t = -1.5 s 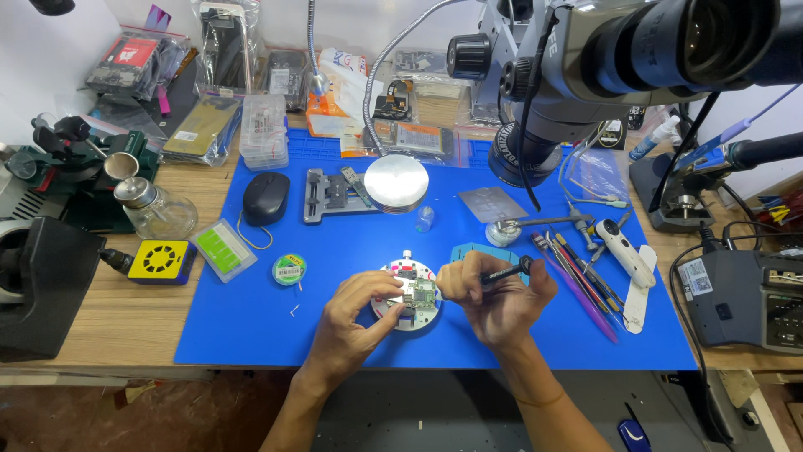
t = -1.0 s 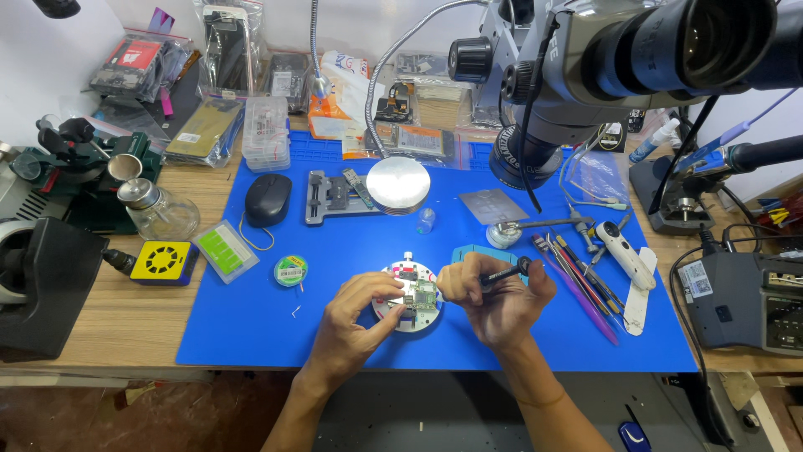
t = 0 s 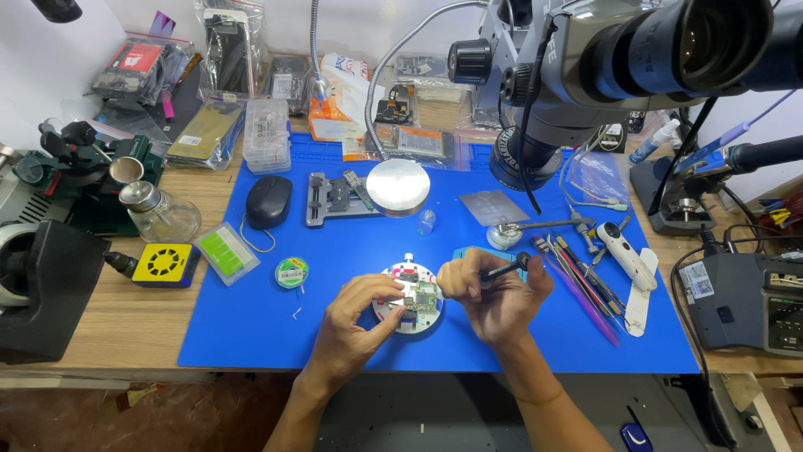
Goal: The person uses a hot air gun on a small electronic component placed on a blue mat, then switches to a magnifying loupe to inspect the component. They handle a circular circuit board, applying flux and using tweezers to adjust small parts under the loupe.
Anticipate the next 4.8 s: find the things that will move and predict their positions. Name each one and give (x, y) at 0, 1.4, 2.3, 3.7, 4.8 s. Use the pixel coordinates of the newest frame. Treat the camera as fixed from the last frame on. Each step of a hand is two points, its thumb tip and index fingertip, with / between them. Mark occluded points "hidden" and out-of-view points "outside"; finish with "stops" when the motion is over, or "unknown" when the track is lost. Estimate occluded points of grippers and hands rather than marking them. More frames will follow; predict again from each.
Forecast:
flux syringe with black plunger: (489, 276) (557, 269) stops
white handheld magnifying loupe: (626, 256) (626, 256) (626, 256) (470, 318) (458, 319)
round white holder with circuit board: (409, 298) (408, 300) (390, 278) (405, 295) (405, 294)
small dark electronic component: hidden (396, 291) (372, 284) (394, 294) (394, 294)
left hand: (404, 309)/(402, 299) (389, 298)/(393, 289) (369, 293)/(370, 281) (387, 301)/(391, 294) (389, 303)/(391, 295)
right hand: (534, 257)/(480, 294) (410, 341)/(441, 262) (399, 317)/(430, 247) (454, 328)/(459, 309) (451, 335)/(455, 305)

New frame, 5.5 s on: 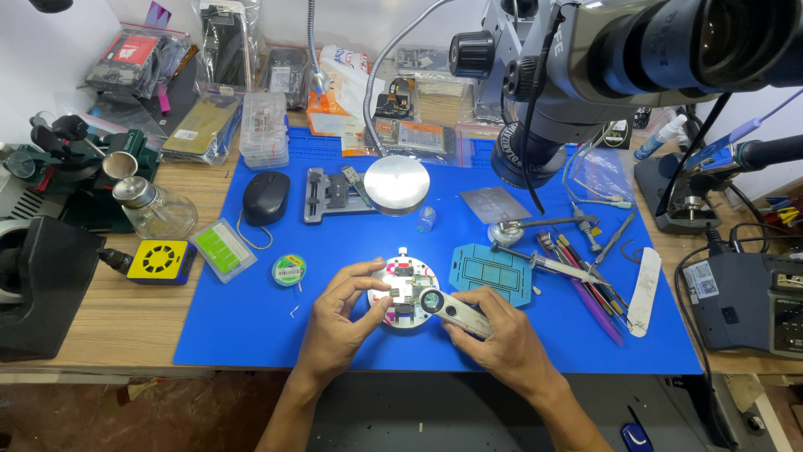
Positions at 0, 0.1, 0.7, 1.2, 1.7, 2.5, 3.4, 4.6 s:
white handheld magnifying loupe: (458, 314) (457, 314) (458, 313) (466, 314) (498, 318) stops
small dark electronic component: (394, 293) (393, 293) (395, 293) (395, 292) (394, 290) (395, 290) (394, 292) (315, 269)
left hand: (389, 301)/(391, 294) (389, 301)/(391, 294) (389, 301)/(391, 294) (389, 301)/(391, 292) (388, 300)/(391, 289) (388, 300)/(391, 289) (388, 300)/(391, 289) (316, 279)/(304, 259)
right hand: (448, 328)/(454, 298) (447, 328)/(453, 297) (448, 327)/(455, 297) (453, 331)/(459, 299) (490, 332)/(496, 306) (558, 270)/(560, 246) (544, 271)/(547, 249) (542, 283)/(536, 272)

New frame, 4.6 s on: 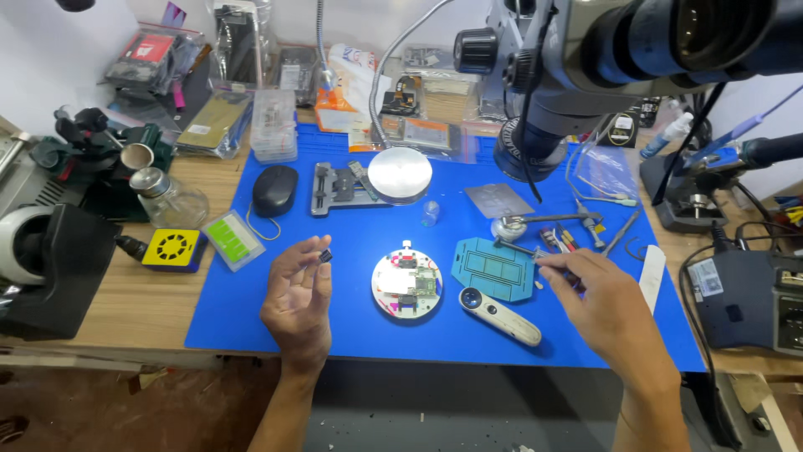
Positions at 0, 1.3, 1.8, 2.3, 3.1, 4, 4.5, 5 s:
metal tweezers: (567, 275) (724, 358) (505, 370) (466, 354) (465, 351) (541, 316) (505, 297) (497, 336)
small dark electronic component: (325, 256) (418, 290) (413, 288) (412, 288) (413, 288) (414, 289) (412, 287) (413, 295)
left hand: (325, 265)/(315, 246) (419, 297)/(420, 287) (409, 295)/(410, 286) (408, 295)/(408, 287) (408, 295)/(409, 286) (408, 295)/(409, 286) (406, 293)/(406, 286) (407, 304)/(409, 293)
right hand: (547, 277)/(541, 266) (673, 361)/(668, 324) (460, 341)/(462, 322) (443, 328)/(447, 319) (443, 325)/(446, 315) (501, 300)/(508, 279) (475, 287)/(473, 278) (469, 332)/(461, 317)

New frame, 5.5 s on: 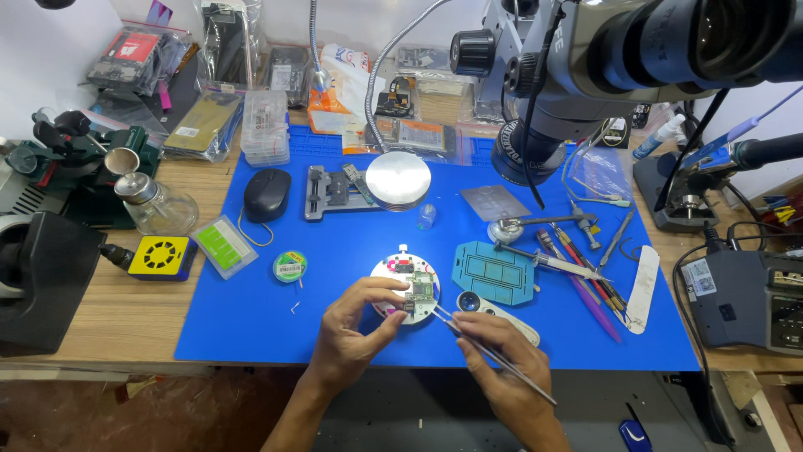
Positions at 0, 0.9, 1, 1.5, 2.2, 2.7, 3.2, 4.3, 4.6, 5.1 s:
white handheld magnifying loupe: (498, 318) (498, 318) (498, 318) (498, 318) (498, 318) (493, 316) (464, 306) (458, 306) stops
metal tweezers: (496, 357) (471, 353) (471, 353) (473, 354) (508, 364) (510, 336) (484, 332) (481, 335) stops
right hand: (458, 346)/(460, 326) (445, 334)/(443, 319) (446, 333)/(444, 318) (446, 334)/(445, 319) (482, 343)/(485, 318) (480, 337)/(495, 317) (456, 324)/(467, 309) (452, 331)/(461, 317) stops

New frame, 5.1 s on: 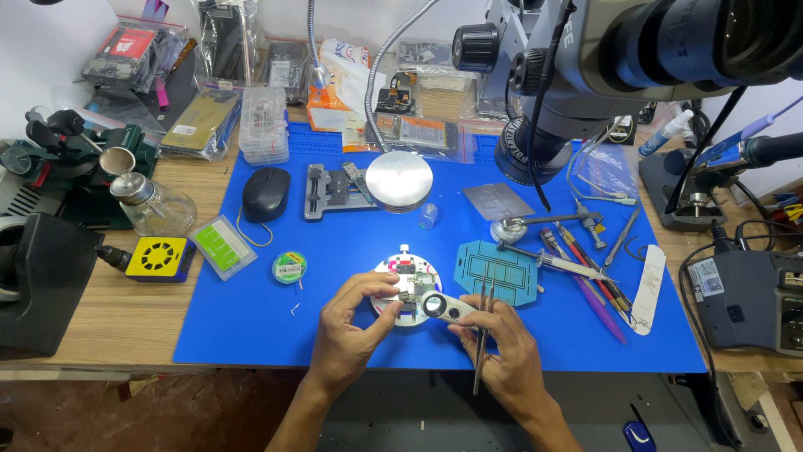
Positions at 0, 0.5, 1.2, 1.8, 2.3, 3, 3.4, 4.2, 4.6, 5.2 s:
white handheld magnifying loupe: (459, 311) (460, 310) (459, 308) (460, 308) (461, 309) (544, 307) (573, 302) (577, 310) stops
metal tweezers: (481, 339) (481, 336) (480, 336) (481, 335) (483, 335) (562, 333) (586, 326) (474, 316) (456, 310) (459, 298)
left hand: (398, 304)/(399, 295) (400, 305)/(399, 295) (400, 305)/(400, 294) (400, 305)/(399, 295) (400, 305)/(399, 295) (404, 307)/(403, 296) (402, 306)/(401, 297) (406, 310)/(406, 297) stops
right hand: (451, 333)/(462, 320) (452, 330)/(461, 318) (451, 329)/(462, 316) (451, 328)/(463, 317) (454, 328)/(460, 307) (534, 323)/(544, 299) (560, 312)/(578, 296) (450, 316)/(443, 299) (423, 313)/(431, 326) (446, 302)/(447, 298)

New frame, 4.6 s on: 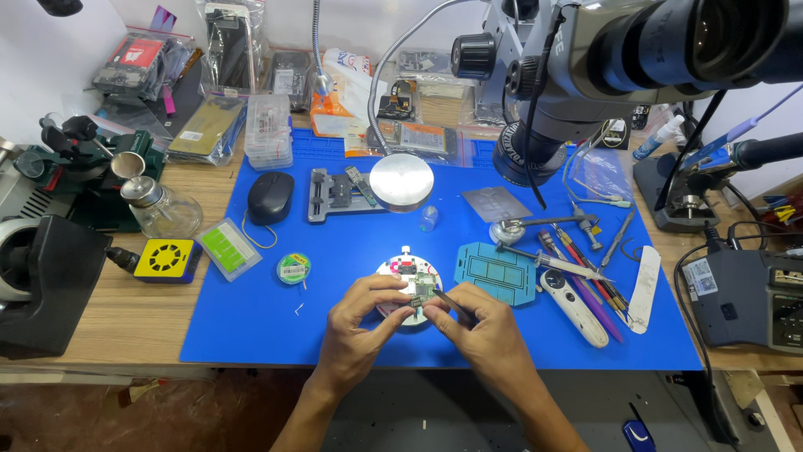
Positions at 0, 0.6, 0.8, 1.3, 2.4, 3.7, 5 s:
metal tweezers: (457, 308) (459, 296) (459, 313) (447, 323) (448, 324) (506, 302) (499, 302)
left hand: (411, 314)/(409, 300) (412, 311)/(407, 295) (396, 295)/(400, 292) (385, 288)/(390, 285) (386, 289)/(391, 284) (431, 327)/(390, 252) (432, 326)/(392, 254)
right hand: (425, 310)/(433, 323) (447, 300)/(448, 296) (456, 294)/(458, 289) (443, 304)/(445, 296) (447, 304)/(441, 290) (470, 303)/(465, 296) (461, 307)/(456, 297)

